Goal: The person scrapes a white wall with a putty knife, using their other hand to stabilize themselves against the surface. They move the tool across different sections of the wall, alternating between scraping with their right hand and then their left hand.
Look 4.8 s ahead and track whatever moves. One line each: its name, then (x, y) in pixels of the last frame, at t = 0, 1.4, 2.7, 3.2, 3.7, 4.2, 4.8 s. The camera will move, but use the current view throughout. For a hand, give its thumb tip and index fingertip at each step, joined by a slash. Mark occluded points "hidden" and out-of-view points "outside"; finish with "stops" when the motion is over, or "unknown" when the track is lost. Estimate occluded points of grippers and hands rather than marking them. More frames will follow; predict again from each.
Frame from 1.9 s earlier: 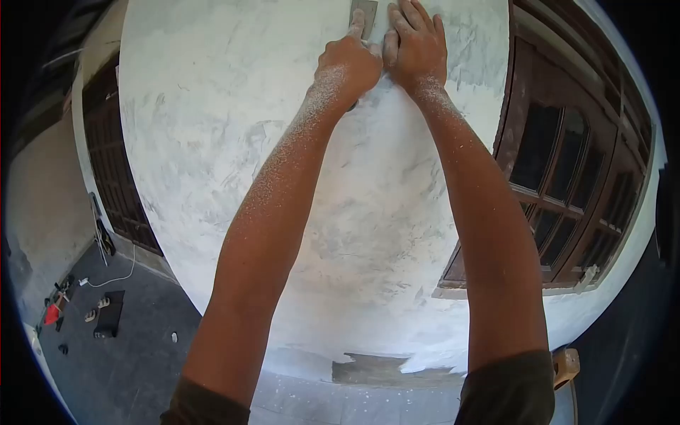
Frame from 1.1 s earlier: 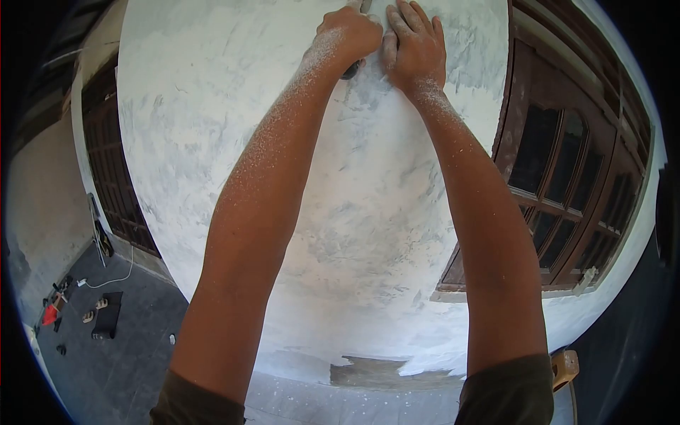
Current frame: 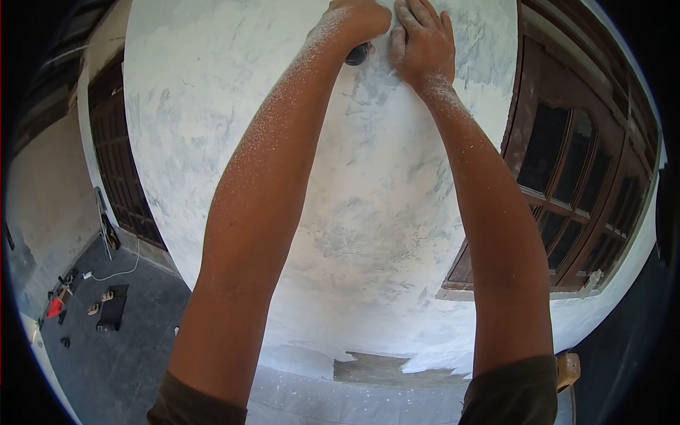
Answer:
metal putty knife with black handle: (358, 51) (365, 24) (381, 54) (378, 21) (360, 124) (350, 145) (348, 144)
left hand: (373, 29)/(359, 14) (376, 41)/(359, 13) (388, 29)/(387, 12) (358, 12)/(353, 12) (336, 86)/(335, 46) (336, 86)/(335, 48) unknown
right hand: (401, 28)/(404, 2) (404, 27)/(407, 3) (370, 45)/(374, 28) (359, 45)/(371, 28) (350, 159)/(363, 130) (338, 175)/(351, 148) (339, 178)/(349, 153)

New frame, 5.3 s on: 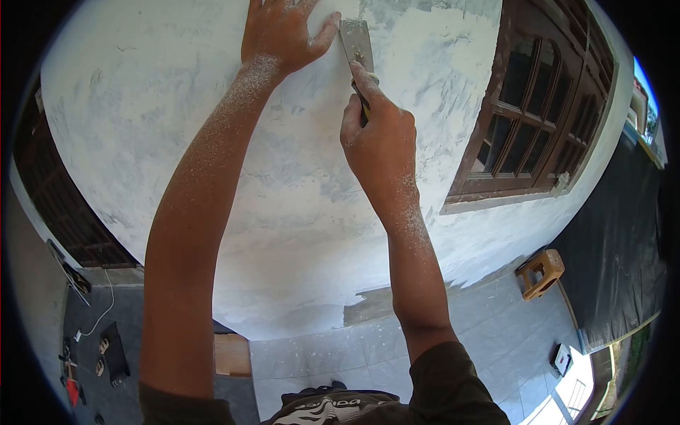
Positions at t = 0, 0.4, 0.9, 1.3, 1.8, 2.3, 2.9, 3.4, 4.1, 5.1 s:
metal putty knife with black handle: (361, 62) (362, 57) (360, 76) (361, 55) (361, 67) (361, 51) (360, 67) (362, 46) (364, 52) (362, 54)
right hand: (356, 103)/(357, 74) (358, 100)/(360, 70) (355, 108)/(356, 80) (356, 98)/(357, 72) (355, 101)/(357, 72) (355, 93)/(357, 67) (357, 102)/(357, 75) (359, 86)/(357, 62) stops

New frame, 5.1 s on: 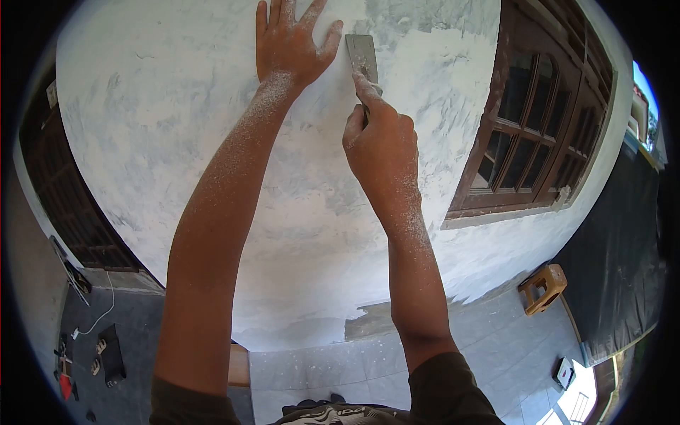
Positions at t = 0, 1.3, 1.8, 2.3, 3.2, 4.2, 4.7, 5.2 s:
metal putty knife with black handle: (365, 74) (366, 75) (365, 45) (363, 69) (367, 53) (366, 61) (365, 31) (367, 56)
right hand: (363, 109)/(361, 85) (360, 104)/(361, 79) (364, 87)/(361, 61) (360, 97)/(360, 72) (365, 88)/(363, 64) (360, 89)/(361, 63) (364, 71)/(361, 46) (365, 84)/(364, 59)

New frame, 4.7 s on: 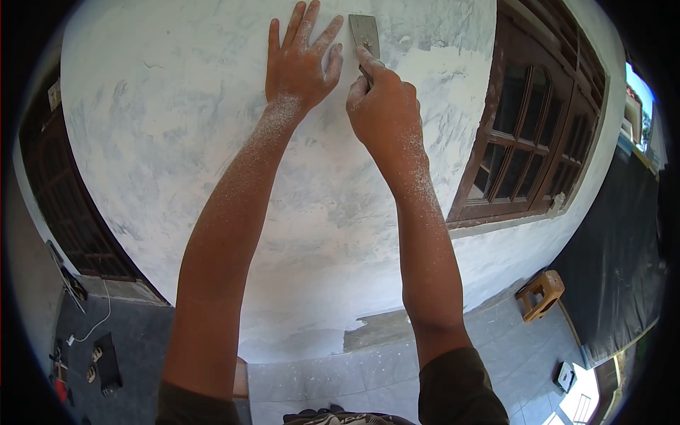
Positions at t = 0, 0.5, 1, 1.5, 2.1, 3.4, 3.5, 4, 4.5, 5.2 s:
metal putty knife with black handle: (368, 50) (370, 75) (366, 51) (364, 75) (369, 62) (377, 48) (377, 39) (378, 44) (376, 27) (375, 25)
right hand: (367, 90)/(364, 65) (367, 102)/(367, 77) (365, 89)/(365, 64) (364, 102)/(362, 76) (367, 89)/(367, 67) (372, 75)/(372, 54) (373, 70)/(372, 48) (377, 72)/(375, 49) (375, 61)/(372, 39) (372, 55)/(371, 33)

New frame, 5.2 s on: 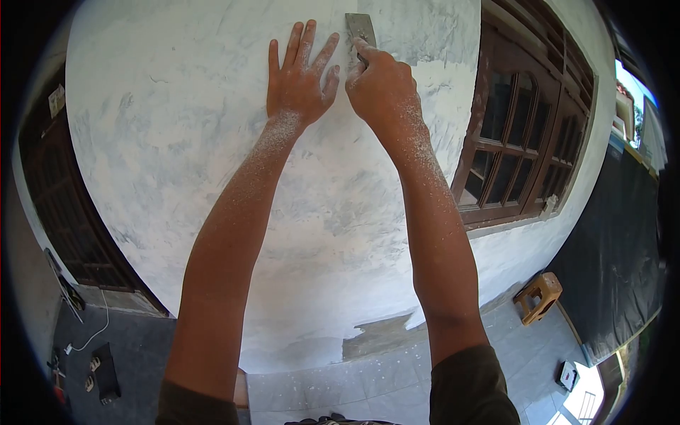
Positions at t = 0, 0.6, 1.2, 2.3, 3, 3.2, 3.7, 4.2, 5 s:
metal putty knife with black handle: (363, 44) (364, 39) (368, 44) (365, 27) (368, 31) (368, 21) (368, 35) (366, 10) (366, 24)
left hand: (334, 69)/(337, 37) (333, 43)/(333, 9) (336, 45)/(335, 10) unknown
right hand: (361, 73)/(360, 52) (364, 73)/(361, 53) (367, 73)/(366, 53) (364, 55)/(363, 33) (366, 57)/(365, 38) (366, 47)/(366, 27) (366, 56)/(367, 34) (366, 37)/(366, 17) (366, 42)/(364, 21)

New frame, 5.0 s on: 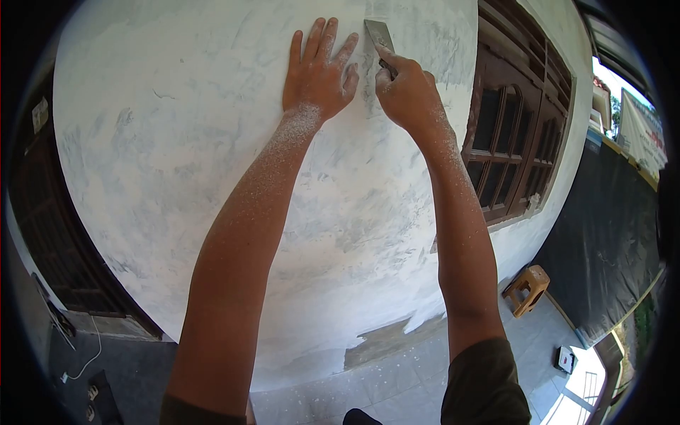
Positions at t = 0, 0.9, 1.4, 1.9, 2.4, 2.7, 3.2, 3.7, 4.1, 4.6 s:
metal putty knife with black handle: (382, 48) (385, 25) (384, 41) (384, 11) (383, 40) (383, 39) (384, 9) (384, 38) (382, 37) (384, 16)
right hand: (383, 66)/(378, 44) (385, 54)/(382, 33) (383, 59)/(380, 35) (385, 36)/(380, 17) (383, 53)/(380, 34) (384, 53)/(379, 30) (383, 33)/(378, 16) (382, 53)/(381, 31) (382, 55)/(378, 33) (387, 46)/(383, 25)

